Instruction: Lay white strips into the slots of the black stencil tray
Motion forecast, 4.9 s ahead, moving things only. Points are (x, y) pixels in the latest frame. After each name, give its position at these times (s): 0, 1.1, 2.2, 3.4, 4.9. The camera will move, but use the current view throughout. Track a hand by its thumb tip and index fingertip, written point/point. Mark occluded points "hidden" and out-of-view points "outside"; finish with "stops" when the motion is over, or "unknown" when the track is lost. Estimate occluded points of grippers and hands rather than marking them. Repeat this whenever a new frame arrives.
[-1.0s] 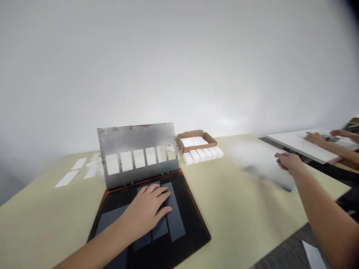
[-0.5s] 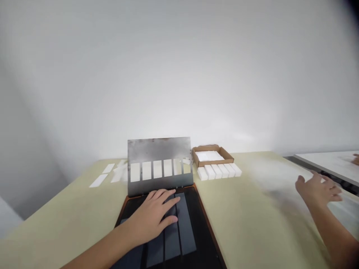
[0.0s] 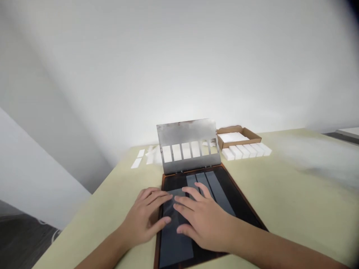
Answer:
long dark gray strip: (168, 238) (171, 215) (171, 208) (169, 199) (169, 199)
long dark gray strip: (184, 232) (188, 216) (184, 205) (181, 197) (181, 197)
left hand: (168, 219)/(173, 199) (165, 208)/(171, 197) (164, 205)/(169, 194) (169, 229)/(181, 211) (147, 194)/(151, 182)
right hand: (180, 227)/(175, 202) (184, 216)/(184, 206) (189, 209)/(185, 199) (208, 183)/(209, 180) (189, 115)/(191, 125)

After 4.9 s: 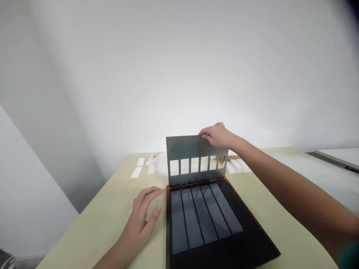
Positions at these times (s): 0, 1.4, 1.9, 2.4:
slotted metal stencil lid: (197, 160) (204, 210) stops
stack of white strips: hidden (228, 148) (227, 143) (225, 136)

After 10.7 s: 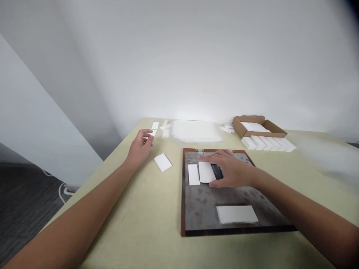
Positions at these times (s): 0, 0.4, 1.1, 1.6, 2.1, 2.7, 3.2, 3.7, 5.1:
white strip: hidden hidden hidden hidden hidden hidden hidden (237, 168) (242, 174)
left hand: (154, 136)/(152, 133) (154, 136)/(153, 133) (154, 136)/(152, 133) (155, 137)/(153, 132) (154, 136)/(152, 133) (155, 136)/(153, 133) (155, 138)/(153, 132) (154, 137)/(152, 132) (176, 155)/(176, 140)
right hand: (212, 186)/(199, 161) (214, 185)/(202, 160) (214, 183)/(202, 157) (226, 185)/(214, 160) (228, 186)/(217, 159) (228, 186)/(217, 159) (234, 183)/(224, 156) (244, 183)/(231, 157) (241, 169)/(233, 150)

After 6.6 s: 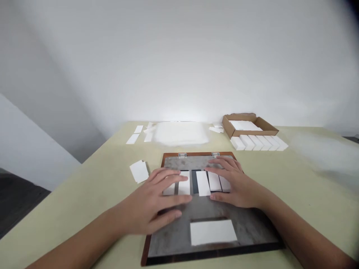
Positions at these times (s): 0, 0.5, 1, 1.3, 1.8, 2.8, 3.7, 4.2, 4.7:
right hand: (210, 201)/(204, 171) (217, 198)/(209, 169) (211, 194)/(207, 174) (209, 192)/(206, 174) (207, 192)/(205, 174) (205, 192)/(202, 173) (218, 194)/(213, 169) (217, 193)/(212, 170) (217, 193)/(210, 171)

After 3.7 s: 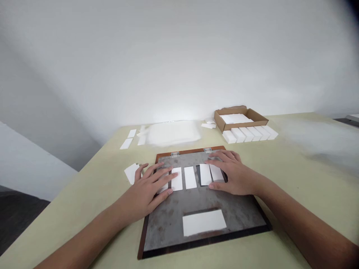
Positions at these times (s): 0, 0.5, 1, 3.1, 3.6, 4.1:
right hand: (210, 188)/(205, 164) (210, 187)/(204, 166) (209, 187)/(202, 166) (224, 180)/(213, 160) (221, 178)/(214, 160) (218, 179)/(212, 164)

